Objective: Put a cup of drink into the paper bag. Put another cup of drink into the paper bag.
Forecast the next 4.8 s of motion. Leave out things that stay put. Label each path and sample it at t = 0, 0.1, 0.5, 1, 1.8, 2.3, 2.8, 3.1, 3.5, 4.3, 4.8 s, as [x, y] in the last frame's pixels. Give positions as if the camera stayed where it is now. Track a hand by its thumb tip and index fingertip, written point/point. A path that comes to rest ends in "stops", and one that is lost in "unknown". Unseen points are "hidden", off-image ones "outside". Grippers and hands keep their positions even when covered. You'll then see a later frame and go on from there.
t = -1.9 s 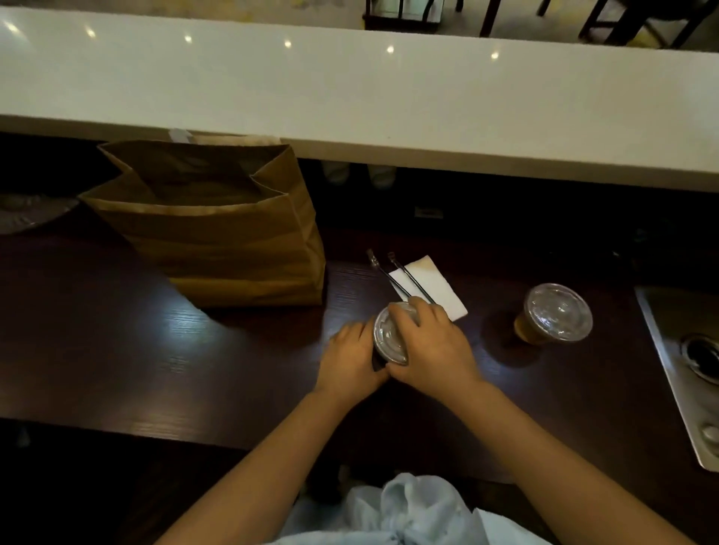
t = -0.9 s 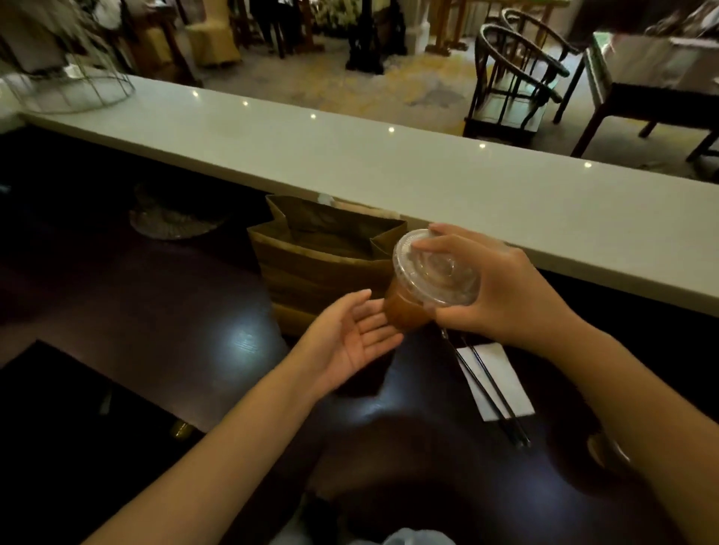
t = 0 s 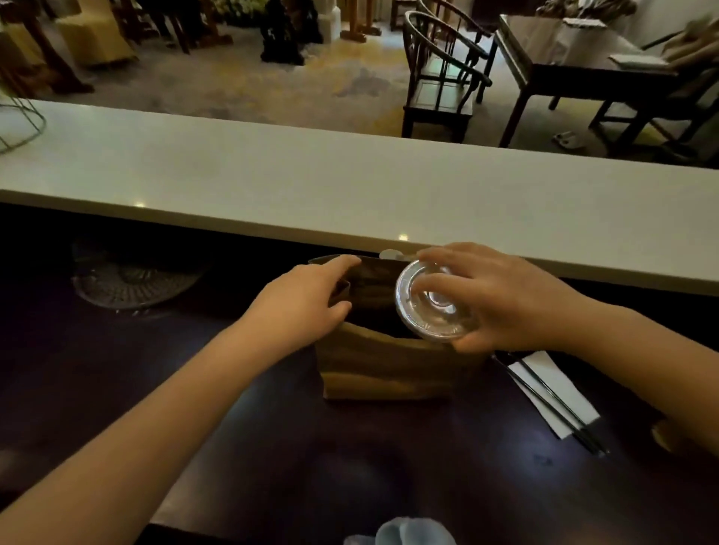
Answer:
clear lidded drink cup: [433, 301] [452, 316] [561, 372] [428, 371] [414, 382] [411, 383] [416, 367] stops
clear lidded drink cup: [672, 436] [672, 436] [672, 436] [672, 436] [672, 436] [672, 436] [672, 436] [672, 436] [672, 436] [672, 436] [698, 424]
left hand: [354, 297]/[365, 243] [346, 302]/[364, 255] [367, 351]/[392, 312] [393, 349]/[412, 333] [362, 350]/[374, 348] [365, 355]/[375, 351] [379, 353]/[385, 346] [486, 315]/[451, 312] outside/[692, 308] [704, 468]/[703, 412] [701, 478]/[715, 419]
right hand: [450, 345]/[418, 289] [469, 356]/[432, 298] [599, 429]/[536, 359] [457, 382]/[407, 359] [434, 399]/[394, 367] [428, 381]/[393, 374] [436, 397]/[409, 365] [498, 352]/[502, 345] outside outside [702, 461]/[698, 408]

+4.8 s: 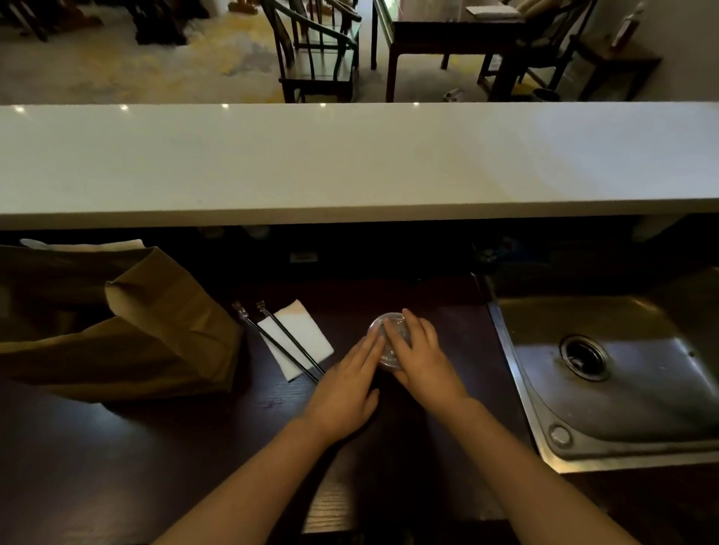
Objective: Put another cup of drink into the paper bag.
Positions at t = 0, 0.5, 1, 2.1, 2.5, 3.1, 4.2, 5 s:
clear lidded drink cup: [391, 339] [365, 335] [275, 330] outside [94, 317] [165, 343] [163, 346] [154, 349]
left hand: [378, 387]/[384, 332] [338, 345]/[365, 345] [260, 348]/[278, 341] outside outside outside outside outside
right hand: [393, 371]/[388, 325] [369, 358]/[362, 308] [273, 370]/[236, 291] [11, 305]/outside [131, 322]/[72, 305] [171, 341]/[155, 331] [170, 365]/[152, 324] [159, 378]/[154, 339]

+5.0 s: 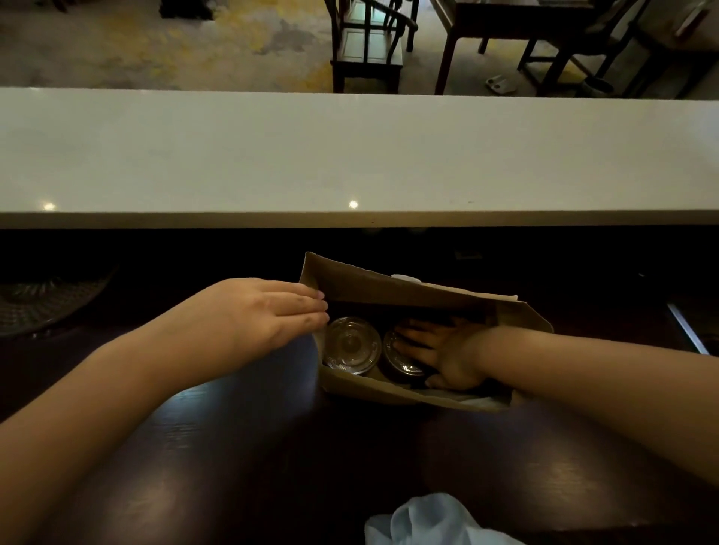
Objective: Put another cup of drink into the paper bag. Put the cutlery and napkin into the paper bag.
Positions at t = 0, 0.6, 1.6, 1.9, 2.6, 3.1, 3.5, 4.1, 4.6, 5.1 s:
clear lidded drink cup: [409, 351] [421, 337] stops
white napkin with black wrapped straws: [513, 351] [513, 351] [513, 351] [513, 351] [509, 340] [545, 342] [555, 332] [592, 338] [607, 364] [716, 280]
left hand: [289, 328]/[319, 320] [308, 323]/[316, 327] [531, 386]/[515, 346] [514, 395]/[497, 357] [512, 362]/[513, 367] [536, 341]/[550, 333] [554, 339]/[561, 331] [581, 342]/[582, 334] [581, 345]/[585, 338] [679, 252]/[678, 242]
right hand: [424, 380]/[394, 339] [452, 329]/[475, 330] [533, 353]/[525, 324] [515, 367]/[512, 349] [529, 368]/[529, 370] [569, 353]/[562, 343] [573, 361]/[565, 356] [601, 357]/[627, 357] [610, 382]/[615, 379] [691, 285]/[715, 271]

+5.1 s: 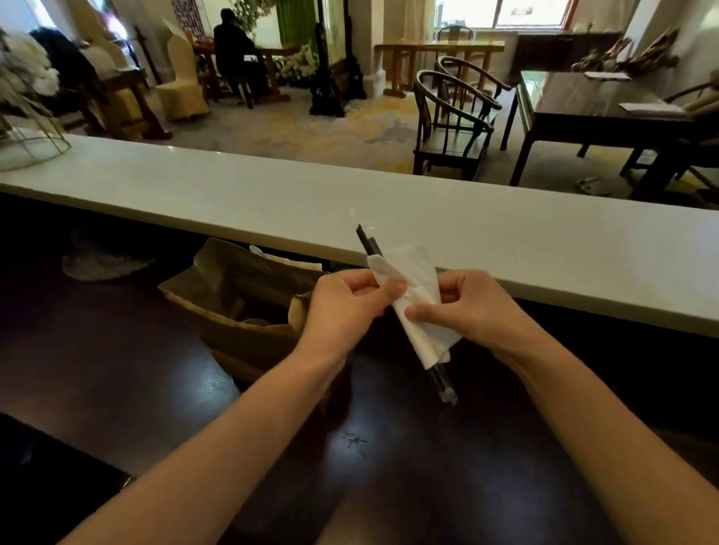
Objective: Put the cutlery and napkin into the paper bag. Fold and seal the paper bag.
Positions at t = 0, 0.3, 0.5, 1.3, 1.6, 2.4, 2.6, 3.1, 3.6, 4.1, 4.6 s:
white napkin with black wrapped straws: [413, 306] [362, 220] [309, 208] [244, 266] [250, 297] [277, 331] [274, 330] [196, 290] hidden hidden hidden
brown paper bag: [253, 315] [253, 315] [253, 315] [253, 315] [253, 315] [253, 315] [253, 315] [253, 315] [260, 325] [274, 323] [261, 333]
left hand: [403, 282]/[405, 274] [347, 211]/[345, 198] [290, 201]/[293, 191] [188, 260]/[207, 236] [184, 264]/[200, 244] [186, 267]/[200, 246] [187, 267]/[193, 243] [157, 261]/[182, 259] [224, 324]/[216, 292] [232, 317]/[228, 304] [232, 300]/[239, 291]
right hand: [402, 309]/[406, 296] [352, 229]/[351, 217] [298, 214]/[299, 204] [249, 277]/[257, 277] [247, 303]/[252, 298] [276, 330]/[283, 322] [270, 332]/[284, 320] [259, 274]/[255, 269] [285, 357]/[315, 324] [315, 336]/[330, 313] [313, 325]/[302, 310]

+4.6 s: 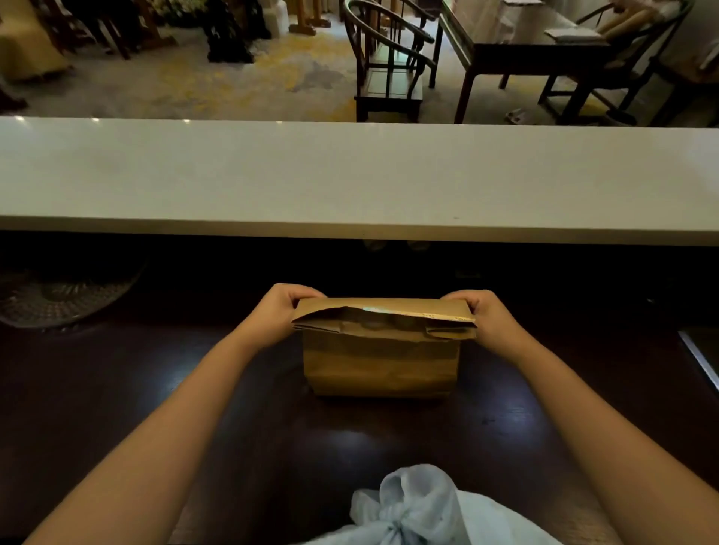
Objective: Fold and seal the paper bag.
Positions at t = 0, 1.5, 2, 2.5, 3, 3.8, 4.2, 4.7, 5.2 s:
left hand: [328, 315]/[342, 302] [340, 331]/[332, 315] [431, 403]/[420, 350] [399, 395]/[385, 346] [397, 394]/[383, 346] [374, 381]/[348, 335] [380, 377]/[368, 335] [380, 382]/[362, 337] [389, 378]/[363, 342]
right hand: [437, 322]/[431, 308] [430, 348]/[430, 325] [431, 347]/[427, 326] [430, 337]/[440, 284] [419, 340]/[388, 323] [379, 374]/[380, 334] [379, 373]/[384, 333] [420, 352]/[424, 331] [443, 334]/[460, 308]

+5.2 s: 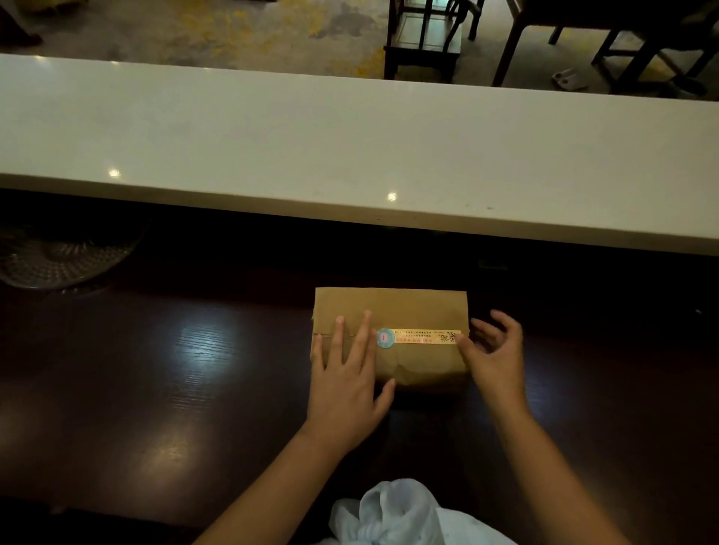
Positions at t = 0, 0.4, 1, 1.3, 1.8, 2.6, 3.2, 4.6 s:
brown paper bag: [390, 338] [390, 339] [380, 343] [370, 351] [325, 350] [287, 352] [315, 322] [436, 63]
left hand: [392, 382]/[368, 337] [433, 361]/[377, 322] [435, 340]/[380, 305] [391, 350]/[397, 339] [275, 318]/[298, 323] [218, 336]/[226, 324] [231, 276]/[231, 263] outside
right hand: [456, 336]/[480, 309] [448, 338]/[454, 330] [416, 350]/[413, 354] [381, 356]/[375, 345] [328, 359]/[312, 327] [346, 317]/[350, 313] [391, 282]/[386, 255] outside

